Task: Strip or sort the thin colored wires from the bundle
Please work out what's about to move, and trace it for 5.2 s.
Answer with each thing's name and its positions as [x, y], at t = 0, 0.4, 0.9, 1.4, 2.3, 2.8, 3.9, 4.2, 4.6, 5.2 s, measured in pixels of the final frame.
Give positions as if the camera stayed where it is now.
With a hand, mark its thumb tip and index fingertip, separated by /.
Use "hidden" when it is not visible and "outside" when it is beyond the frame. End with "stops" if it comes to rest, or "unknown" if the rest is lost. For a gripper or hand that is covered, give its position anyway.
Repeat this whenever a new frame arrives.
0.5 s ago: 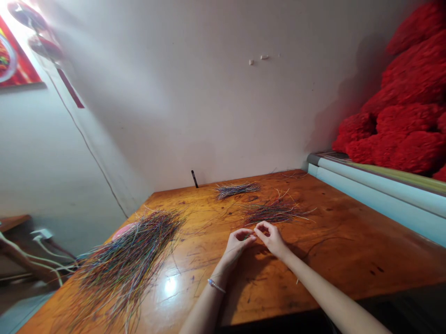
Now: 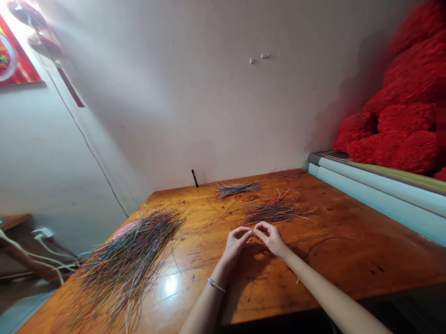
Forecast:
left hand: [253, 233]/[253, 233] [252, 232]/[252, 235] [252, 233]/[251, 237] [252, 233]/[252, 236] [252, 233]/[253, 237] [253, 234]/[253, 239] [249, 232]/[250, 228] [245, 229]/[245, 223] [252, 232]/[252, 231] [252, 232]/[250, 234]

